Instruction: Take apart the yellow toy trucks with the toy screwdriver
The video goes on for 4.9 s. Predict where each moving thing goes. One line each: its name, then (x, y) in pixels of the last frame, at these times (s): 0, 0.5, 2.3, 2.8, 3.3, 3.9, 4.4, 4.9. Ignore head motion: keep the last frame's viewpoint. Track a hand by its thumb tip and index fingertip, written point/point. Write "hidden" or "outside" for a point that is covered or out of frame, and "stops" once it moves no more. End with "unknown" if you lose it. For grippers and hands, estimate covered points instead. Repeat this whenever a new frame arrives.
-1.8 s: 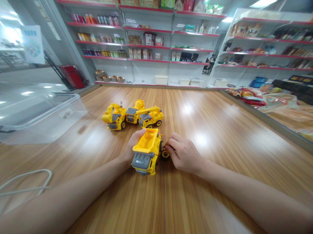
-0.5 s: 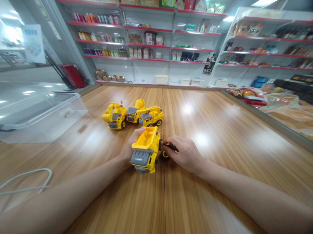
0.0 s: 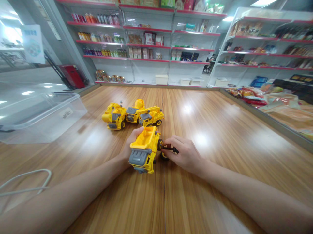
black toy screwdriver: (171, 148) (172, 150) (182, 148) (181, 148) (188, 144) (185, 147) (177, 152) (178, 153)
black and yellow toy wheel: (160, 144) (161, 143) (172, 149) stops
right hand: (165, 151)/(164, 148) (166, 151)/(165, 147) (180, 150)/(176, 147) (178, 150)/(175, 148) (182, 143)/(179, 142) (179, 148)/(175, 145) (179, 153)/(171, 150) (180, 159)/(166, 154)

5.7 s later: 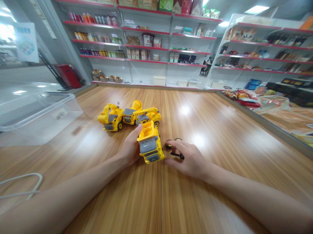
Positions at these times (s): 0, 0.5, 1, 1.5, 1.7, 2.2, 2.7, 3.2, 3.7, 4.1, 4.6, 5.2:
yellow toy dump truck: (150, 142) (162, 138) (163, 151) (157, 152) (149, 156) (146, 152) (148, 157) (148, 160) (147, 160) (148, 163) (150, 163) (148, 160)
black toy screwdriver: (178, 155) (187, 147) (185, 149) (180, 149) (177, 149) (177, 150) (177, 152) (177, 154) (176, 154) (176, 157) stops
black and yellow toy wheel: hidden (167, 151) (179, 149) (175, 149) (167, 152) (162, 143) (165, 149) (166, 151) (165, 152) stops
left hand: (144, 127)/(153, 130) (147, 130)/(157, 129) (157, 149)/(168, 144) (148, 155)/(166, 147) (147, 152)/(165, 141) (143, 150)/(161, 135) (148, 157)/(162, 135) (152, 151)/(164, 138) (152, 146)/(163, 139) (153, 151)/(164, 140) (156, 148)/(164, 141) (154, 144)/(164, 141)
right hand: (169, 160)/(167, 144) (177, 146)/(177, 136) (183, 134)/(175, 139) (179, 136)/(169, 137) (177, 138)/(170, 141) (171, 148)/(170, 155) (169, 151)/(170, 159) (169, 151)/(169, 161) (168, 154)/(169, 163) (169, 155)/(172, 167) (169, 155)/(171, 163) (168, 157)/(171, 163)

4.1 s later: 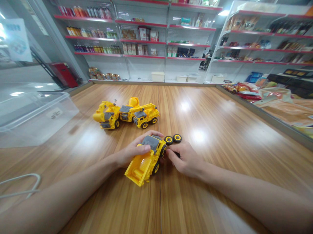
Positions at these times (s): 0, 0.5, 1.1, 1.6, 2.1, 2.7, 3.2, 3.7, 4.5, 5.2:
left hand: (150, 148)/(162, 137) (153, 145)/(162, 138) (151, 141)/(162, 138) (150, 139)/(162, 138) (149, 139)/(162, 137) (149, 137)/(162, 136) (149, 137)/(161, 137) (149, 138)/(161, 137) (148, 136)/(161, 136) (147, 135)/(161, 136)
right hand: (167, 151)/(170, 163) (167, 151)/(170, 159) (167, 154)/(169, 159) (167, 154)/(169, 157) (168, 152)/(170, 157) (168, 152)/(169, 154) (168, 153)/(170, 154) (168, 151)/(171, 156) (168, 152)/(168, 153) (167, 152)/(168, 153)

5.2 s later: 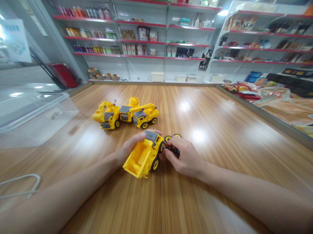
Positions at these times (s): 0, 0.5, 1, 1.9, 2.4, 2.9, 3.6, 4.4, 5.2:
yellow toy dump truck: (143, 154) (144, 154) (146, 159) (139, 145) (139, 145) (138, 145) (141, 149) (145, 154) (147, 157)
black toy screwdriver: (173, 150) (173, 149) (173, 151) (170, 155) (167, 155) (168, 157) (165, 157) (167, 160) (169, 160)
left hand: (147, 135)/(161, 135) (147, 136)/(160, 134) (151, 142)/(162, 137) (138, 126)/(152, 126) (137, 126)/(152, 126) (137, 126)/(152, 126) (141, 133)/(152, 129) (142, 145)/(150, 129) (145, 146)/(155, 133)
right hand: (167, 151)/(168, 152) (166, 149)/(167, 147) (162, 153)/(167, 150) (167, 156)/(165, 153) (166, 158)/(161, 149) (166, 159)/(161, 146) (164, 159)/(166, 162) (164, 161)/(166, 161) (165, 161)/(170, 168)

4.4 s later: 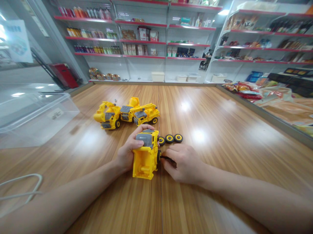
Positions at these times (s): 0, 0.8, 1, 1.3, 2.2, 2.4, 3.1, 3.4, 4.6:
left hand: (143, 145)/(151, 129) (146, 146)/(155, 133) (146, 142)/(153, 133) (143, 137)/(153, 133) (141, 135)/(153, 132) (141, 134)/(153, 131) (140, 134)/(152, 130) (140, 133)/(152, 130) (139, 131)/(152, 129)
right hand: (165, 161)/(166, 162) (165, 162)/(171, 168) (164, 161)/(169, 167) (165, 163)/(169, 166) (165, 161)/(168, 165) (166, 161)/(166, 162) (166, 161)/(166, 160) (164, 161)/(169, 165) (166, 159)/(168, 161)

